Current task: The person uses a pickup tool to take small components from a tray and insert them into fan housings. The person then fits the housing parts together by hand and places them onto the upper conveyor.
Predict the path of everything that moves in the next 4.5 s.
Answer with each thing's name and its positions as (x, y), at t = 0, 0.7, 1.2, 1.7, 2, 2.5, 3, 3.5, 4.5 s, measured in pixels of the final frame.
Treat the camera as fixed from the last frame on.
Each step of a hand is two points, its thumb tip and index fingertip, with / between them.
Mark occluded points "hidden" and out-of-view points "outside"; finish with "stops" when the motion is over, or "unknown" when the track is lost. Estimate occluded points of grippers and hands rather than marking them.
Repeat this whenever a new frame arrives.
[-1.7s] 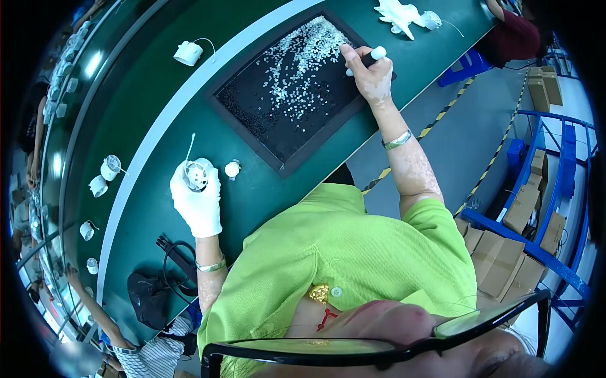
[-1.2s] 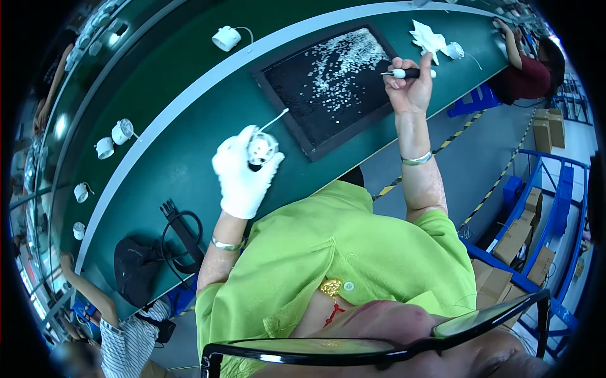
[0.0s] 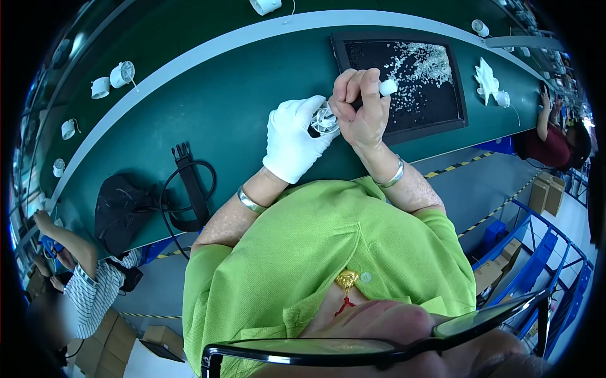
black pickup tool with white cap: (371, 94) (339, 118) (400, 108) (499, 138) (507, 111) (512, 103) (434, 128) (425, 132) (411, 135)
white round fan housing with wire: (324, 119) (309, 112) (298, 108) outside outside outside stops
white round fan housing with wire: (503, 98) (503, 98) (503, 98) (503, 98) (503, 98) (511, 93) (424, 111) (413, 115) (416, 104)
left hand: (330, 128)/(321, 101) (323, 126)/(323, 112) (333, 121)/(327, 94) outside outside (341, 16)/outside (418, 108)/(412, 92) (410, 112)/(405, 100) (404, 113)/(418, 99)
right hand: (374, 72)/(350, 98) (317, 99)/(328, 117) (375, 93)/(374, 118) (497, 126)/(491, 123) (498, 102)/(501, 107) (499, 92)/(514, 88) (412, 125)/(428, 92) (399, 130)/(418, 94) (436, 106)/(404, 94)

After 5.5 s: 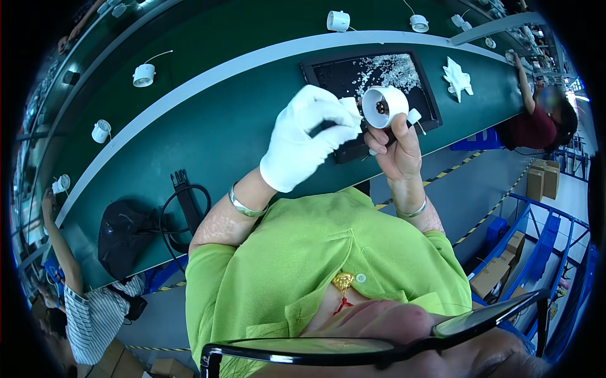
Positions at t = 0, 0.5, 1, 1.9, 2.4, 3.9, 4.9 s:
black pickup tool with white cap: (393, 134) (376, 142) (369, 141) (371, 146) (378, 147) (381, 19) (405, 25)
white round fan housing with wire: (384, 107) (370, 111) (362, 110) (365, 114) (374, 116) outside hidden
small white fan impeller: (349, 112) (307, 121) (298, 118) (306, 121) (314, 126) (224, 116) (239, 106)
left hand: (344, 130)/(345, 126) (294, 103)/(304, 102) (286, 104)/(297, 101) (295, 104)/(312, 99) (302, 107)/(321, 103) (243, 116)/(228, 102) (260, 115)/(243, 94)
right hand: (400, 115)/(374, 94) (401, 110)/(349, 96) (390, 105)/(338, 97) (394, 107)/(342, 102) (402, 111)/(348, 103) outside/(346, 4) (378, 22)/(368, 14)

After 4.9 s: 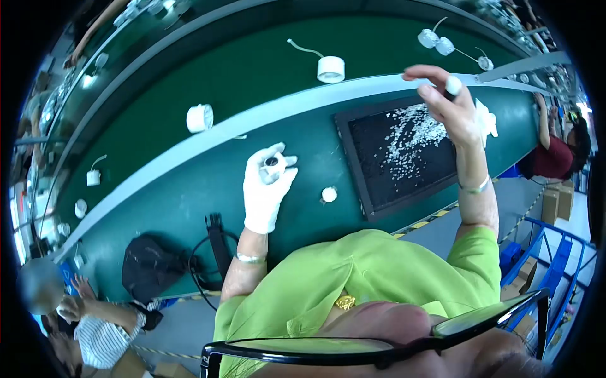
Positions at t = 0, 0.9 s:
black pickup tool with white cap: (449, 93) (311, 178)
small white fan impeller: (273, 165) (295, 180)
left hand: (294, 176)/(276, 152) (311, 197)/(288, 158)
right hand: (422, 87)/(411, 72) (295, 198)/(293, 165)

